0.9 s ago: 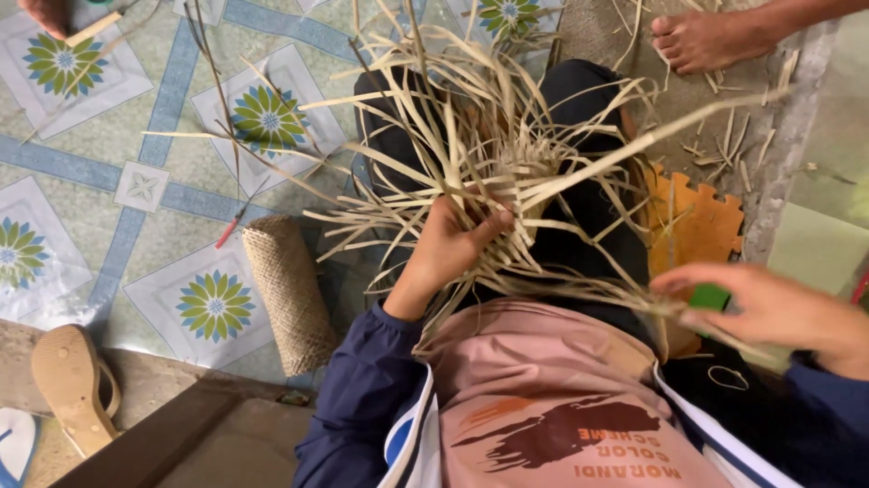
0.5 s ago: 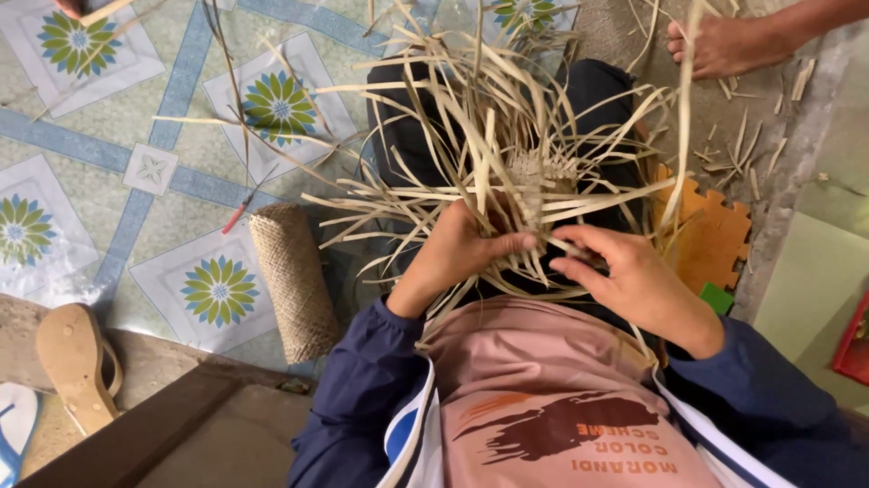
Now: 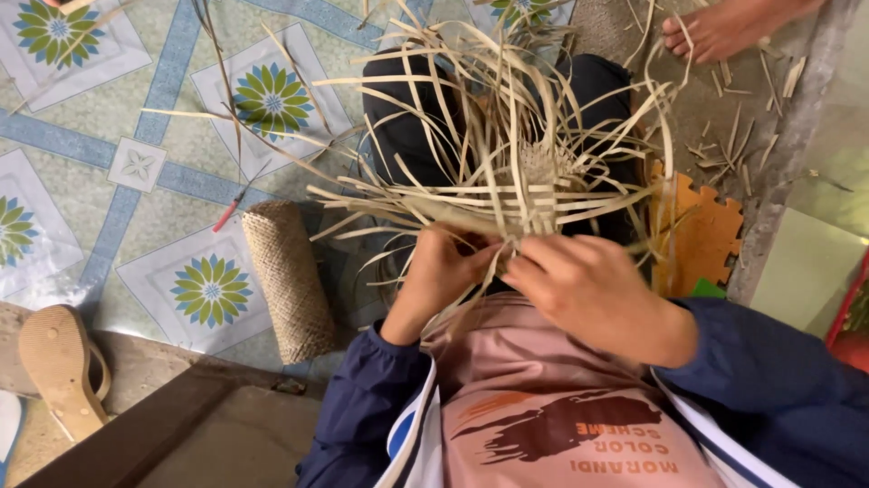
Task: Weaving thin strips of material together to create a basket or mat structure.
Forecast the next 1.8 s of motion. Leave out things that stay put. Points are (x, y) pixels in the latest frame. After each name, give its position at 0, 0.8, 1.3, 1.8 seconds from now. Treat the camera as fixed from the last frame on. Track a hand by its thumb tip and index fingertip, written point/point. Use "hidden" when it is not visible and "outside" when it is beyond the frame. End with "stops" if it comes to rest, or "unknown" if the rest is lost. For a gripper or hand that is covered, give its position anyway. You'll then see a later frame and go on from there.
partly woven straw basket with loose strips: (527, 190) (537, 182) stops
left hand: (501, 252)/(498, 246) (515, 263)/(518, 239) (504, 251)/(493, 265) (517, 245)/(509, 255)
right hand: (528, 257)/(531, 262) (436, 304)/(449, 306) (469, 250)/(489, 239) (508, 225)/(512, 218)

